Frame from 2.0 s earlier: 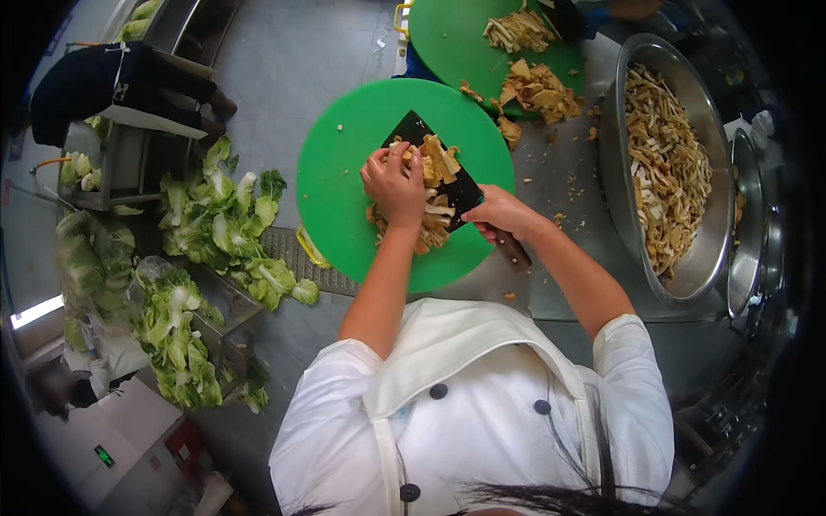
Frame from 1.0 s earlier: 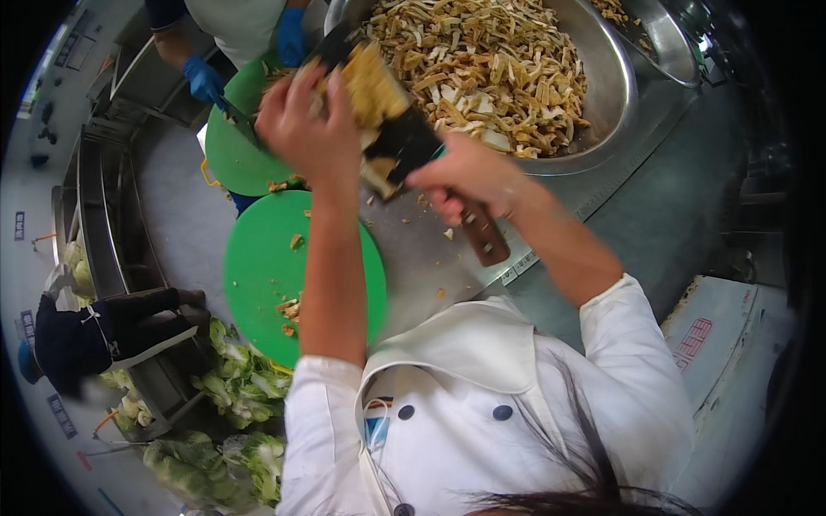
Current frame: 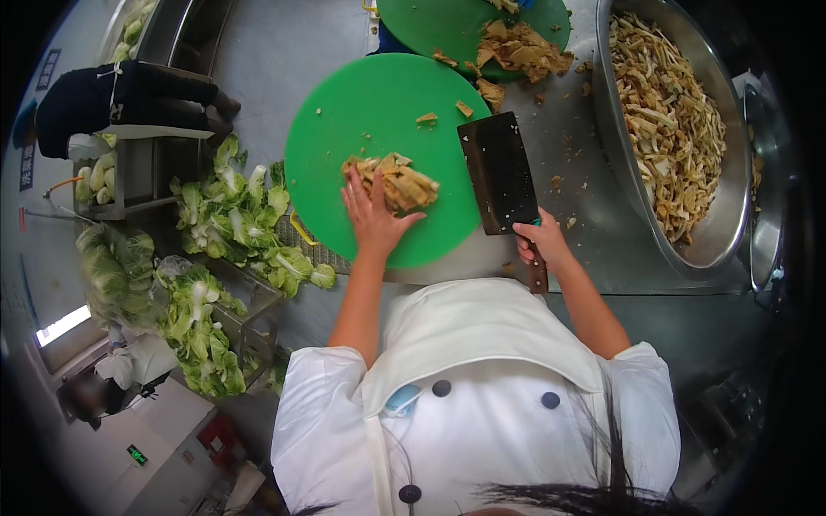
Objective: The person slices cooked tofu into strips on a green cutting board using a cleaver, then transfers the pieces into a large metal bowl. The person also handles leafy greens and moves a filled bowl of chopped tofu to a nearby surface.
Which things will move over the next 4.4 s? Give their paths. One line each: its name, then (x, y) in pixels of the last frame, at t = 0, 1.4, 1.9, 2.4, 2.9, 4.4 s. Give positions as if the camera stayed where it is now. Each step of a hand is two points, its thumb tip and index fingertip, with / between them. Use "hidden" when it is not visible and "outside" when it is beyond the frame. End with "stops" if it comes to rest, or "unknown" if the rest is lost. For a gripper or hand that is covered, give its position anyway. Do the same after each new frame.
cleaver with wooden handle: (503, 187) (675, 180) (686, 212) (512, 145) (591, 190) (455, 204)
smaller bunch of tofu strips: (398, 183) (690, 124) hidden hidden hidden hidden
few small tofu scraps: (429, 119) (429, 119) (429, 119) (461, 111) hidden hidden
flat piece of brown tofu: (490, 93) (490, 93) (490, 93) (490, 93) (490, 93) (418, 187)
left hand: (422, 215)/(377, 168) (702, 146)/(680, 66) (370, 163)/(336, 148) (452, 105)/(437, 88) (606, 126)/(618, 114) (419, 215)/(417, 201)
right hand: (516, 227)/(521, 221) (665, 203)/(670, 205) (655, 253)/(662, 252) (519, 183)/(524, 178) (577, 231)/(581, 230) (491, 249)/(494, 239)

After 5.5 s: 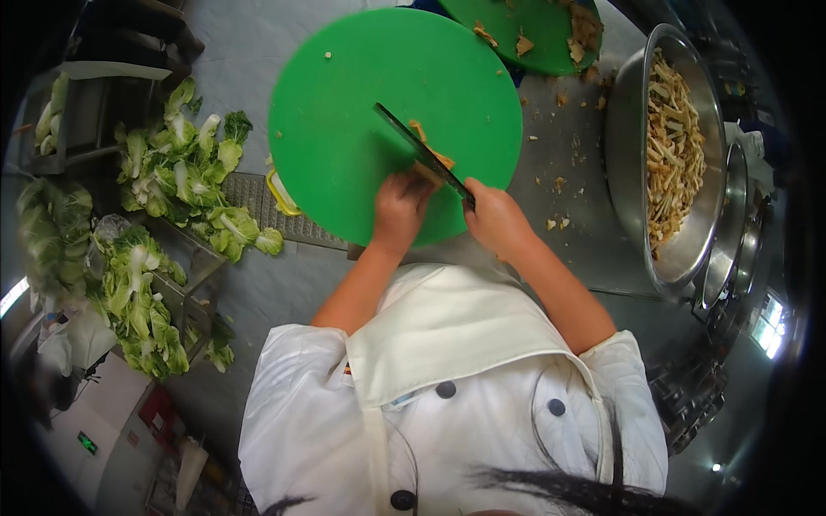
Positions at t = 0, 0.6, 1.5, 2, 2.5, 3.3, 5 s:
cleaver with wooden handle: (429, 157) (446, 165) (647, 221) (594, 215) (417, 147) stops
flat piece of brown tofu: (431, 165) (431, 163) (699, 148) hidden hidden hidden hidden
left hand: (427, 189)/(428, 182) (428, 190)/(429, 182) (685, 192)/(700, 164) (446, 184)/(447, 183) (398, 227)/(396, 224) (579, 286)/(588, 289) (698, 290)/(705, 292)
right hand: (472, 208)/(470, 198) (482, 214)/(484, 206) (612, 245)/(613, 248) (568, 263)/(569, 263) (419, 182)/(424, 165) (587, 324)/(585, 309) (732, 388)/(731, 396)

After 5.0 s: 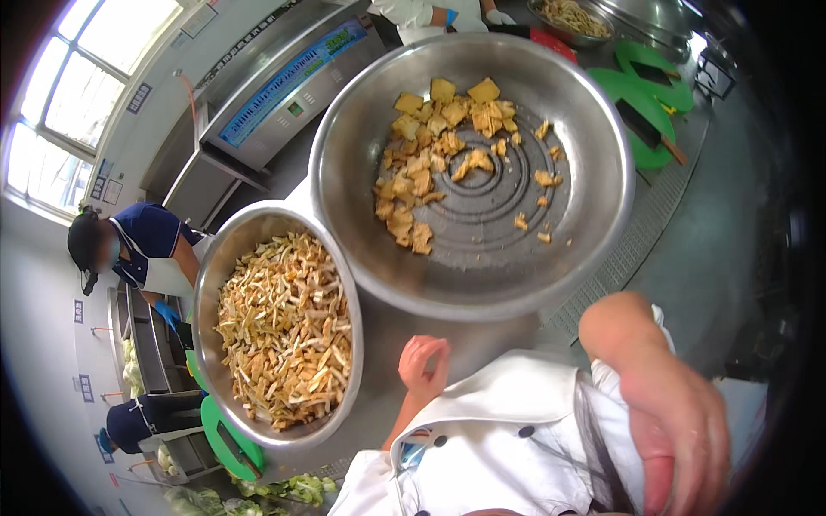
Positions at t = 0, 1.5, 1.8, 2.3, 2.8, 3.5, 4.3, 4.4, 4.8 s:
handful of brown tofu pieces: (403, 213) (403, 213) (403, 213) (403, 213) (402, 213) (427, 227) (442, 227) (452, 235) (463, 243)
left hand: (439, 350)/(439, 344) (431, 262)/(427, 257) (431, 263)/(427, 258) (432, 261)/(428, 255) (433, 259)/(429, 253) (420, 222)/(383, 215) (419, 227)/(420, 217) (424, 242)/(418, 233) (455, 250)/(436, 244)

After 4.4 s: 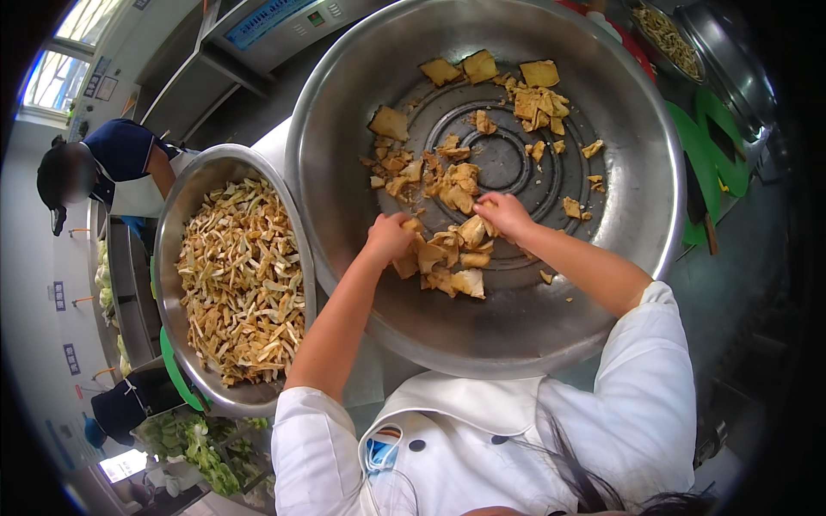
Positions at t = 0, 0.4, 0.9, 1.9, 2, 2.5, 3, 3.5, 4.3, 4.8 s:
handful of brown tofu pieces: (444, 253) (454, 263) (454, 262) (475, 280) (472, 280) (455, 267) (319, 278) (151, 420) (182, 371) (204, 343)
left hand: (413, 232)/(409, 215) (444, 251)/(426, 231) (446, 249)/(433, 231) (463, 274)/(456, 257) (463, 267)/(454, 251) (455, 248)/(445, 243) (341, 237)/(320, 224) (170, 395)/(156, 393) (186, 362)/(181, 359) (206, 340)/(201, 334)
right hand: (470, 209)/(477, 204) (453, 225)/(459, 221) (461, 219)/(454, 219) (475, 264)/(484, 253) (474, 257)/(486, 250) (456, 235)/(453, 232) (339, 211)/(336, 183) (154, 390)/(146, 369) (178, 358)/(181, 350) (206, 328)/(209, 316)

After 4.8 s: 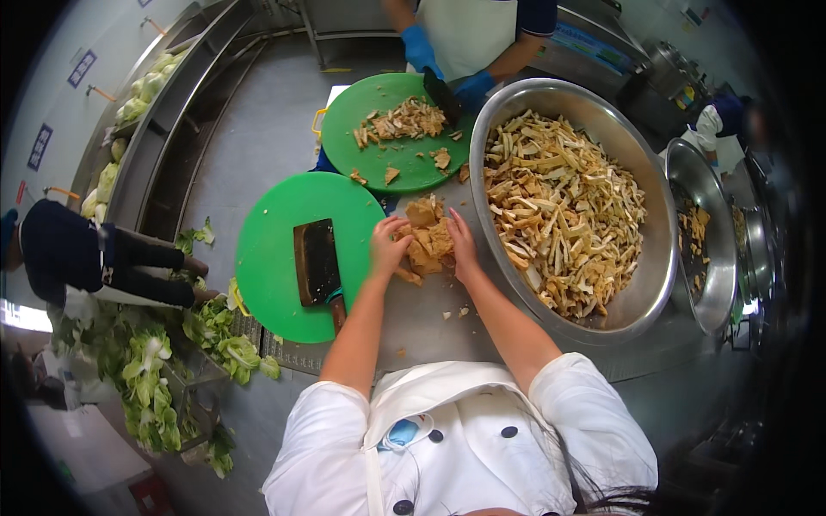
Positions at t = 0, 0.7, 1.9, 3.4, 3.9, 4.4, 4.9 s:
small piece of brown tofu: (408, 275) (408, 275) hidden (326, 276) (328, 278) (330, 284) (346, 263)
left hand: (411, 239)/(407, 225) (365, 301)/(358, 295) (420, 298)/(428, 294) (335, 292)/(332, 287) (331, 293)/(329, 289) (328, 298)/(326, 292) (333, 297)/(332, 293)
right hand: (446, 223)/(448, 211) (467, 298)/(465, 287) (354, 291)/(353, 290) (361, 328)/(364, 316) (363, 333)/(365, 321) (362, 334)/(365, 324) (361, 319)/(363, 305)

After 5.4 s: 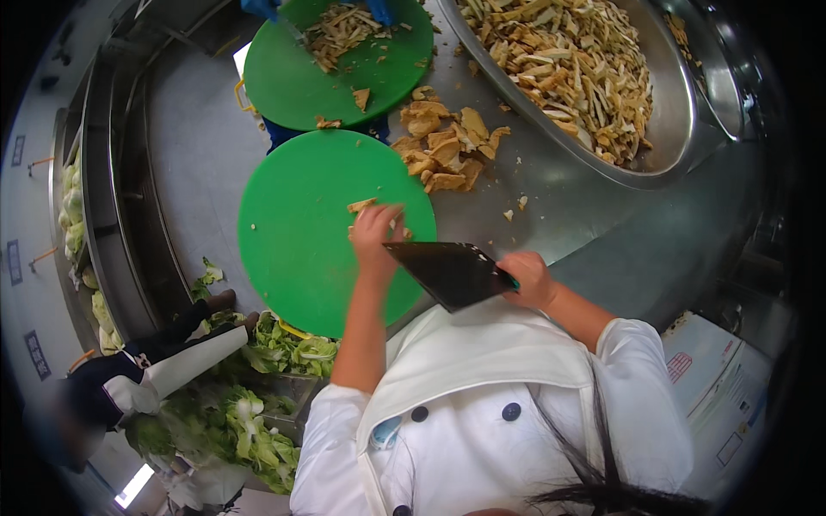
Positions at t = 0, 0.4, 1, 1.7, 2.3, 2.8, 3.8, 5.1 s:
cleaver with wooden handle: (458, 272) (490, 248) (380, 268) (373, 258) (366, 249) (365, 254) (485, 257) (365, 268)
small piece of brown tofu: hidden (413, 199) (361, 263) (371, 257) (368, 253) (362, 249) (353, 243) (353, 243)
small piece of brown tofu: hidden hidden hidden hidden hidden hidden (407, 168) (370, 267)
left hand: (403, 217)/(402, 205) (407, 214)/(399, 206) (367, 266)/(354, 266) (373, 264)/(373, 266) (372, 267)/(375, 268) (372, 269)/(374, 267) (406, 183)/(395, 170) (372, 281)/(370, 277)
right hand: (500, 284)/(501, 269) (510, 279)/(515, 271) (436, 292)/(435, 278) (430, 289)/(426, 273) (422, 279)/(414, 263) (420, 275)/(415, 263) (517, 286)/(521, 281) (424, 294)/(423, 281)

